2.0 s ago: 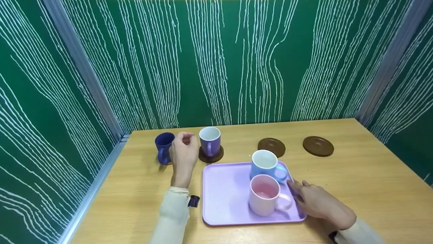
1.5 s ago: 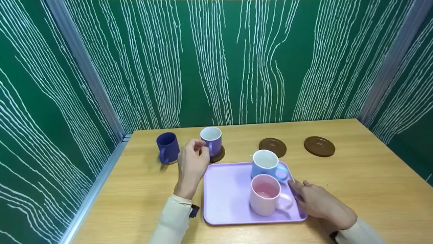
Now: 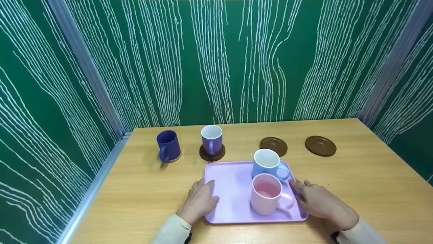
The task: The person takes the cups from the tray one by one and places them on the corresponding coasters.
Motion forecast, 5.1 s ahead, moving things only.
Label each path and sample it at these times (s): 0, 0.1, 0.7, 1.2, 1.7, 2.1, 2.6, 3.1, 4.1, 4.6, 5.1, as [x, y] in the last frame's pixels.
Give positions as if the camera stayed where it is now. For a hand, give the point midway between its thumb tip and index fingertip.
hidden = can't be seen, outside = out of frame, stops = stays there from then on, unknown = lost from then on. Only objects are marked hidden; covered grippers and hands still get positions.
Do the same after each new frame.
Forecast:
left hand: [224, 187] [224, 188] [219, 188] [217, 188] stops
right hand: [299, 188] [299, 188] [299, 188] [300, 188] [302, 171] [299, 160] [294, 162] [291, 167] [289, 170] [290, 171] [291, 167]

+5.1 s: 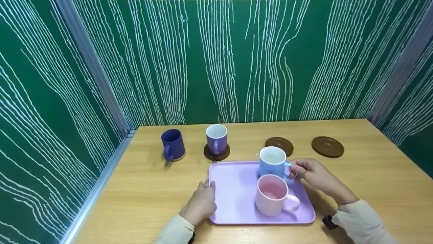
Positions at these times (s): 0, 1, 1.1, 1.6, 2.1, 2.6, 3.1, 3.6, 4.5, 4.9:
light blue mug: [273, 162] [281, 133] [281, 131] [288, 121] [286, 123] [285, 130] [282, 134] stops
right hand: [298, 169] [303, 140] [302, 138] [304, 130] [299, 132] [297, 137] [294, 140] [293, 143] [290, 146] [290, 147]

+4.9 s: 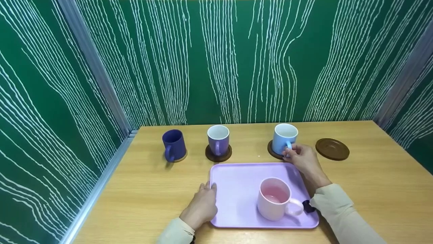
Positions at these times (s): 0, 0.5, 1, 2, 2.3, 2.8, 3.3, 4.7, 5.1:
pink mug: [274, 199] [274, 199] [274, 199] [274, 199] [274, 199] [274, 199] [275, 199] [272, 195] [274, 183]
right hand: [294, 149] [294, 149] [298, 145] [301, 163] [299, 185] [303, 203] [304, 208] [305, 200] [307, 192]

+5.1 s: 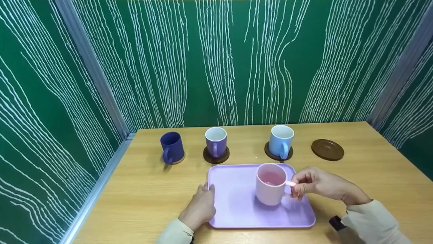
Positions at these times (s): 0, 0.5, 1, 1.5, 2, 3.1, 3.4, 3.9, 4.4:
pink mug: [271, 184] [276, 171] [283, 156] [301, 130] [318, 115] [329, 132] [331, 135] [333, 139] [332, 140]
right hand: [303, 191] [306, 180] [312, 166] [323, 143] [334, 128] [341, 139] [343, 143] [343, 146] [344, 146]

